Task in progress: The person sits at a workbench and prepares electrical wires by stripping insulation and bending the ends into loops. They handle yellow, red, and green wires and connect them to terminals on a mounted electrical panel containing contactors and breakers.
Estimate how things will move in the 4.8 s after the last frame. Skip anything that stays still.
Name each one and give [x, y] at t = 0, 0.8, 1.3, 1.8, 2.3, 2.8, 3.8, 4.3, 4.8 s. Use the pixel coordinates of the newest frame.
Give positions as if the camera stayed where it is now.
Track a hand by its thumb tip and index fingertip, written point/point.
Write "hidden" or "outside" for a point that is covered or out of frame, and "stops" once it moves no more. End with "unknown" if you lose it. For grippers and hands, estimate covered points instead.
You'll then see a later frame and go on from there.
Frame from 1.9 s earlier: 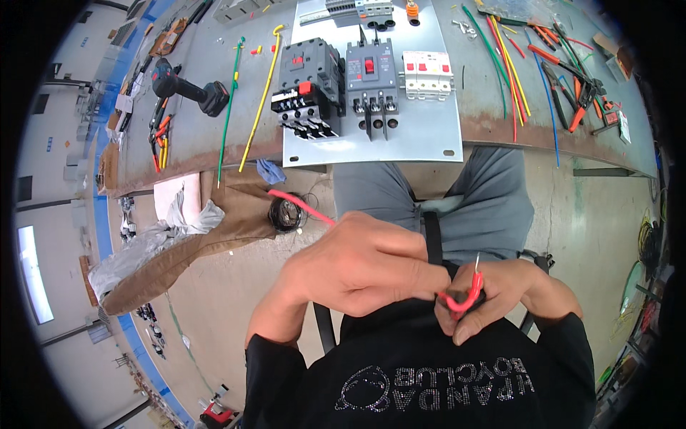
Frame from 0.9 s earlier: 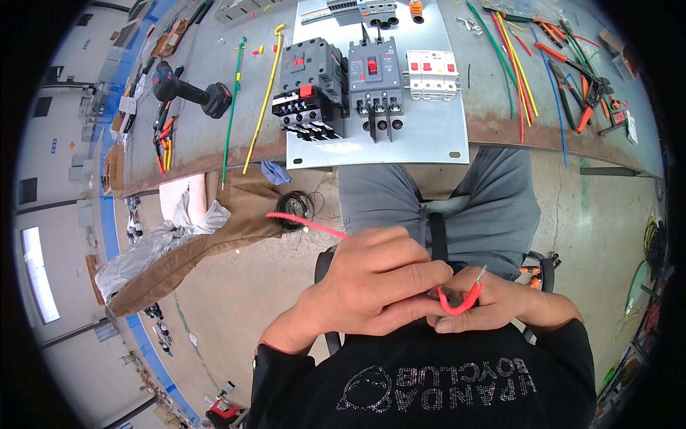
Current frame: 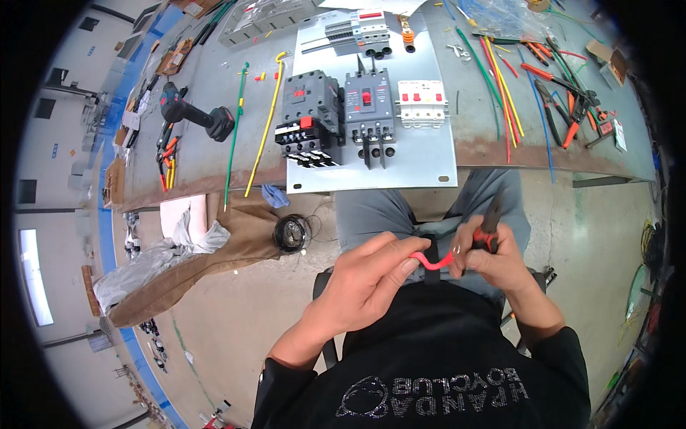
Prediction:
red wire with hooked end: [420, 258] [422, 263] [437, 252] [399, 235] [267, 70] [283, 67] [259, 121] stops
red-handled needle-nose pliers: [488, 233] [455, 225] [453, 220] [444, 203] [490, 122] [494, 126] [470, 91] stops
long green wire: [235, 134] [235, 134] [235, 134] [235, 134] [235, 134] [235, 134] [208, 76] [382, 188] [318, 225]
left hand: [413, 264]/[422, 243] [434, 270]/[432, 270] [429, 256]/[439, 260] [388, 241]/[386, 233] [264, 75]/[268, 80] [282, 72]/[278, 80] [222, 70]/[220, 69] [379, 197]/[374, 183] [421, 198]/[402, 203]
right hand: [465, 258]/[456, 249] [433, 249]/[436, 251] [446, 231]/[435, 236] [438, 210]/[425, 218] [476, 118]/[474, 123] [481, 128]/[479, 130] [472, 105]/[479, 83] [433, 193]/[450, 176] [449, 196]/[466, 189]

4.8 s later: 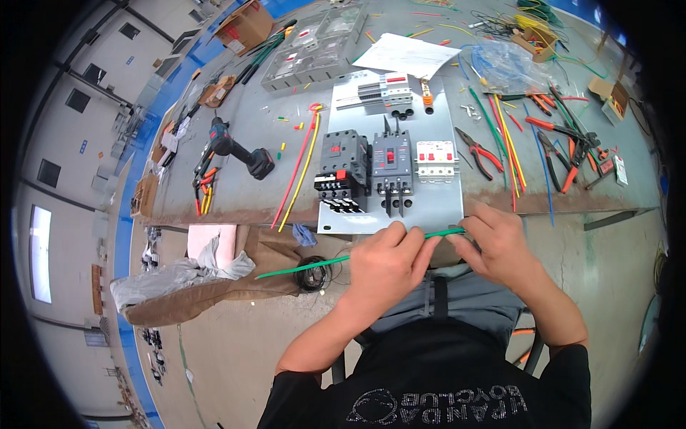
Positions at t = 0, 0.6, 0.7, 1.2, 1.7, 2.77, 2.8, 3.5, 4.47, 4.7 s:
long green wire: [345, 258] [355, 269] [359, 269] [365, 269] [374, 282] [386, 291] [386, 291] [385, 295] [453, 255] [444, 260]
left hand: [431, 240]/[416, 243] [422, 221]/[411, 235] [421, 221]/[410, 235] [441, 247]/[430, 248] [454, 259]/[445, 256] [451, 244]/[452, 238] [452, 245]/[452, 240] [449, 236]/[449, 227] [434, 261]/[446, 281] [431, 267]/[443, 287]
right hand: [454, 239]/[469, 233] [437, 221]/[451, 228] [434, 219]/[447, 228] [476, 189]/[443, 218] [467, 205]/[431, 246] [476, 182]/[430, 238] [476, 184]/[432, 241] [476, 188]/[441, 217] [459, 252]/[447, 253] [456, 260]/[444, 258]

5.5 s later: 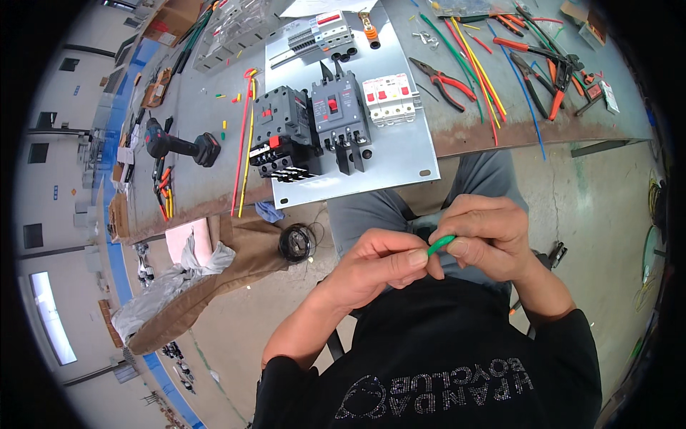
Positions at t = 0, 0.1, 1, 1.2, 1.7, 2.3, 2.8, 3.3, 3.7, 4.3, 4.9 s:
long green wire: [439, 245] [438, 245] [449, 266] [448, 238] [453, 230] [448, 215] [416, 193] [378, 202] [330, 165] [322, 115] [308, 100]
left hand: [423, 252]/[439, 272] [421, 253]/[437, 273] [445, 272]/[443, 286] [446, 250]/[447, 267] [457, 247]/[459, 261] [449, 235]/[458, 242] [415, 225]/[431, 224] [361, 239]/[367, 230] [297, 167]/[296, 158] [308, 107]/[306, 97] [250, 89]/[256, 92]
right hand: [450, 248]/[437, 236] [448, 250]/[436, 236] [468, 269]/[464, 260] [464, 252]/[460, 238] [438, 167]/[412, 226] [446, 145]/[420, 217] [439, 217]/[428, 203] [446, 188]/[441, 183] [410, 147]/[406, 166] [375, 155]/[379, 169] [369, 167]/[377, 176]

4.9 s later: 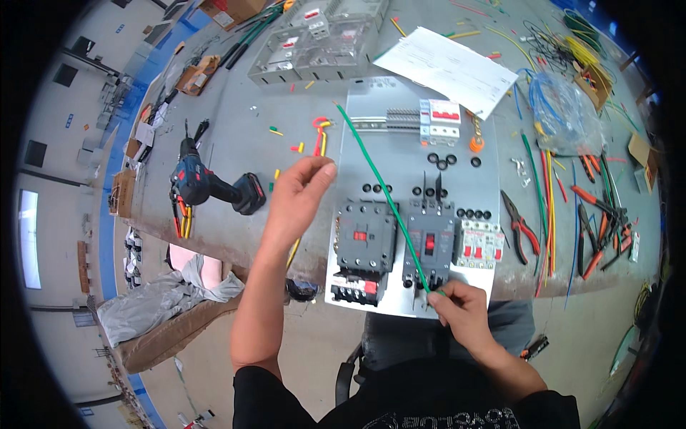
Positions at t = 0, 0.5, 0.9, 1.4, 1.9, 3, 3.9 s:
long green wire: [388, 195] [388, 195] [387, 192] [375, 199] [361, 289] [269, 211] [269, 211]
pair of green wires: [538, 198] [538, 198] [538, 198] [538, 198] [538, 198] [538, 198] [540, 175]
left hand: [332, 167]/[333, 167] [368, 154]/[371, 146] [371, 151]/[369, 145] [319, 159]/[325, 155] [244, 255]/[264, 253] [297, 290]/[305, 288] [378, 301]/[390, 301]
right hand: [432, 296]/[436, 306] [431, 303]/[435, 309] [431, 301]/[436, 308] [477, 293]/[478, 298] [472, 325]/[475, 325] [547, 248]/[551, 247] [540, 180]/[542, 183]

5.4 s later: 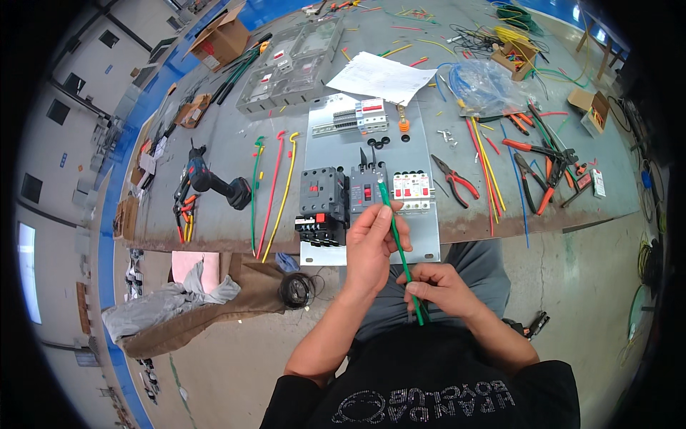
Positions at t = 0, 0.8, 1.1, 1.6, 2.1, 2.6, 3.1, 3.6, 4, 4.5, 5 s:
red-handled needle-nose pliers: [453, 178] [453, 178] [453, 178] [457, 180] [473, 170] [451, 253] [449, 257] [444, 264] [455, 245] [448, 218] [468, 183]
pair of green wires: [400, 247] [409, 272] [436, 238] [423, 250] [407, 242] [420, 245] [424, 249] [421, 248] [398, 278] [404, 287] [410, 272]
left hand: [384, 208]/[400, 207] [424, 244]/[438, 248] [429, 250]/[437, 252] [418, 256]/[427, 253] [405, 248]/[417, 237] [417, 254]/[427, 243] [421, 258]/[425, 248] [421, 253]/[422, 262] [415, 243]/[424, 245] [418, 241]/[435, 247] [414, 265]/[425, 260]
right hand: [411, 283]/[400, 282] [443, 223]/[432, 216] [442, 236]/[441, 232] [460, 199]/[470, 187] [476, 185]/[468, 185] [442, 266]/[443, 241] [444, 270]/[448, 253] [438, 273]/[445, 264] [446, 258]/[449, 245] [432, 235]/[429, 230] [454, 189]/[461, 192]

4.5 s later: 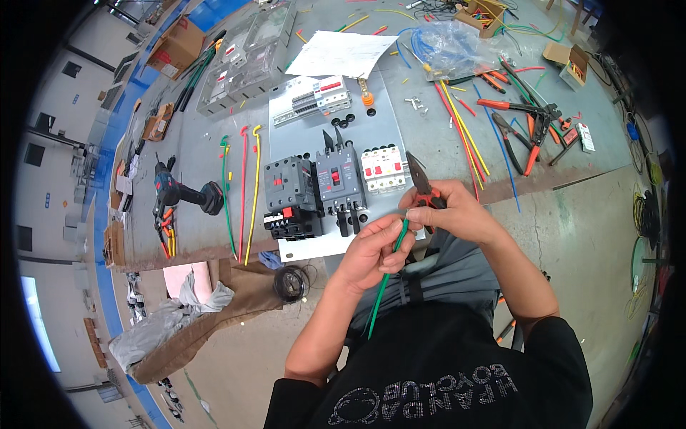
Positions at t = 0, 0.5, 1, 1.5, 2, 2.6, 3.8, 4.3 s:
red-handled needle-nose pliers: [426, 194] [444, 151] [433, 138] stops
pair of green wires: [387, 275] [394, 255] [398, 231] [404, 224] [418, 203] [425, 192] stops
bunch of red and yellow wires: [465, 134] [465, 134] [464, 123] [475, 146] [477, 153] [477, 160] [458, 189] [456, 191]
left hand: [397, 222]/[416, 225] [398, 246]/[410, 240] [399, 233]/[406, 219] [407, 218]/[413, 207] [419, 194]/[425, 184] [425, 180]/[431, 172] [422, 176]/[428, 175] [428, 178]/[436, 174]
right hand: [411, 214]/[408, 209] [431, 160]/[439, 162] [445, 131]/[462, 125] [464, 142]/[470, 142] [463, 150]/[467, 155] [461, 159]/[462, 162] [449, 193]/[445, 192] [439, 199]/[442, 203]

